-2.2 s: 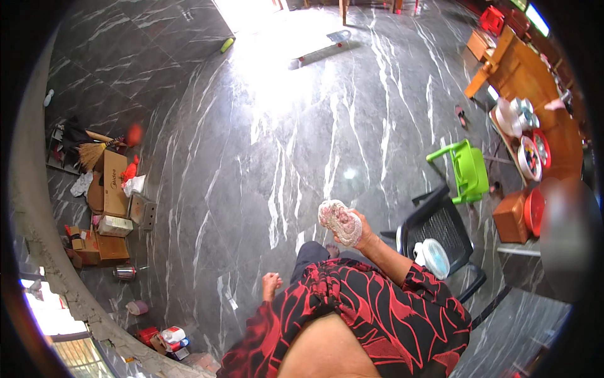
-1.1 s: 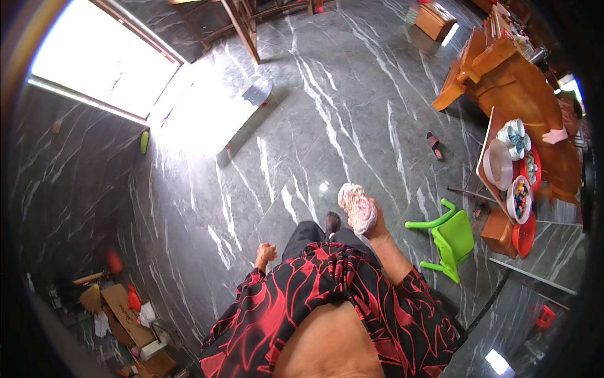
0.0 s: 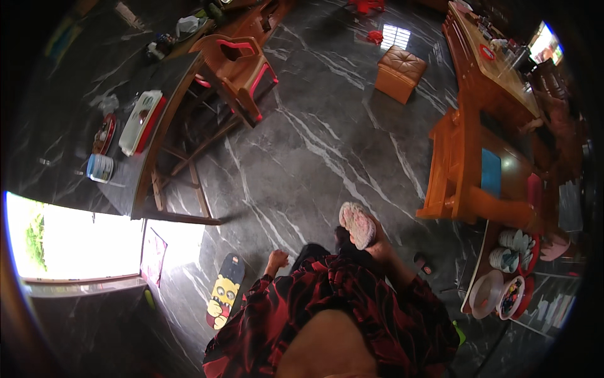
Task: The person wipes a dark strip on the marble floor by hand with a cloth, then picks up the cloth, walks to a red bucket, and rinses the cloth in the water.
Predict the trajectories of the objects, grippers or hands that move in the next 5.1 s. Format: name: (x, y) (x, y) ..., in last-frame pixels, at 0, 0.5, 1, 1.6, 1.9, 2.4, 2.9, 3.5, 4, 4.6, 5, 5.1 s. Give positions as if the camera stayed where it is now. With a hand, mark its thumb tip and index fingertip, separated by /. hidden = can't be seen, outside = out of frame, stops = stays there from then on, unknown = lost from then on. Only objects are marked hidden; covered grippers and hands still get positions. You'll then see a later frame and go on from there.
white and pink cloth: (357, 224) (370, 99) (379, 45) (369, 4) outside (376, 1) (377, 13) outside outside outside stops
red plastic bag: (375, 37) (375, 37) (375, 37) (375, 37) (375, 37) (375, 37) (399, 56) (413, 40) (423, 12) outside outside outside
left hand: (298, 255)/(295, 256) (298, 182)/(296, 181) (349, 46)/(350, 50) (364, 5)/(371, 8) outside outside/(376, 5) (373, 6)/(377, 13) outside outside outside stops
right hand: (379, 216)/(365, 217) (372, 94)/(362, 96) (381, 41)/(377, 43) (367, 2)/(372, 0) outside (394, 26)/(395, 27) (396, 43)/(397, 44) (409, 24)/(412, 25) (419, 5)/(420, 8) outside outside outside

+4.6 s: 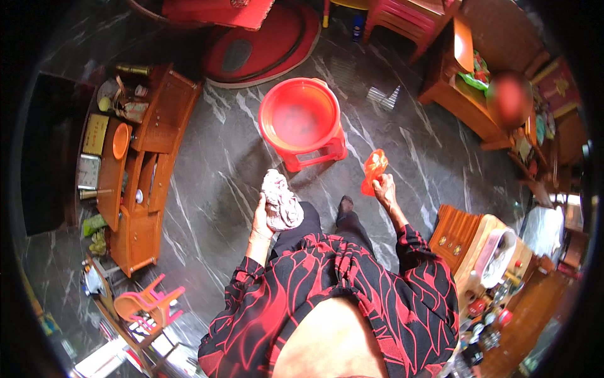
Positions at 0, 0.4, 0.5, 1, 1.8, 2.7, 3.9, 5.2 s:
white and pink cloth: (280, 201) (296, 165) (300, 152) (317, 125) (303, 112) (297, 117) (349, 116) (502, 158)
red plastic bag: (374, 170) (362, 139) (361, 130) outside (325, 33) (325, 33) (325, 33) hidden
red plastic basin: (299, 115) (299, 115) (299, 115) (299, 115) (299, 115) (299, 115) (347, 115) (501, 157)
left hand: (261, 192)/(279, 187) (276, 158)/(292, 151) (280, 143)/(297, 138) (299, 121)/(311, 116) (276, 122)/(286, 123) (287, 132)/(282, 125) (307, 96)/(304, 94) (500, 125)/(497, 125)
right hand: (374, 181)/(378, 179) (368, 143)/(370, 139) (371, 131)/(373, 128) outside (313, 102)/(317, 101) (318, 120)/(309, 108) (381, 135)/(380, 131) (501, 186)/(499, 186)

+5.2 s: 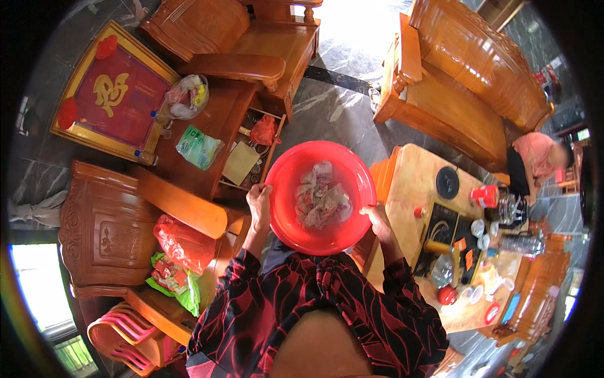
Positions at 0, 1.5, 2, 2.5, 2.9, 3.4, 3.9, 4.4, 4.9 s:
white and pink cloth: (322, 197) (439, 123) (447, 121) (422, 51) (376, 6) outside outside outside outside
red plastic basin: (320, 198) (440, 124) (447, 121) (425, 50) (378, 6) outside outside outside outside
left hand: (270, 188)/(269, 189) (331, 53)/(330, 55) (323, 58)/(322, 59) (346, 27)/(343, 31) (345, 3)/(347, 7) (311, 11)/(313, 11) outside outside outside
right hand: (362, 211)/(361, 210) (423, 127)/(426, 134) (425, 128)/(430, 129) (421, 64)/(426, 59) (391, 14)/(393, 15) outside outside outside outside

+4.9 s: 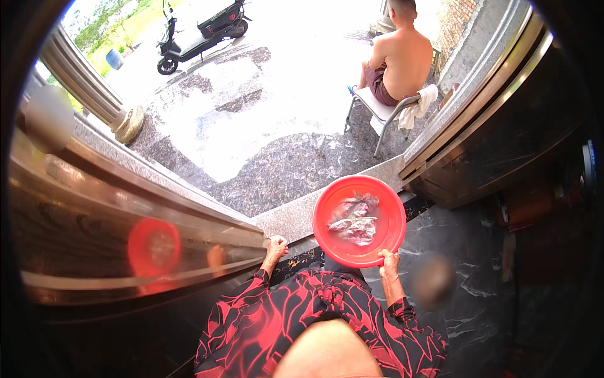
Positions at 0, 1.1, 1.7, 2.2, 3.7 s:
white and pink cloth: (354, 219) (306, 101) (306, 90) (312, 92) (136, 135)
red plastic basin: (360, 221) (309, 102) (308, 92) (314, 93) (138, 132)
left hand: (285, 243)/(285, 245) (230, 185)/(232, 188) (218, 155)/(220, 157) (220, 144)/(221, 146) (130, 144)/(135, 147)
right hand: (381, 252)/(384, 244) (328, 118)/(330, 115) (318, 105)/(323, 105) (321, 104)/(325, 104) (155, 116)/(153, 117)

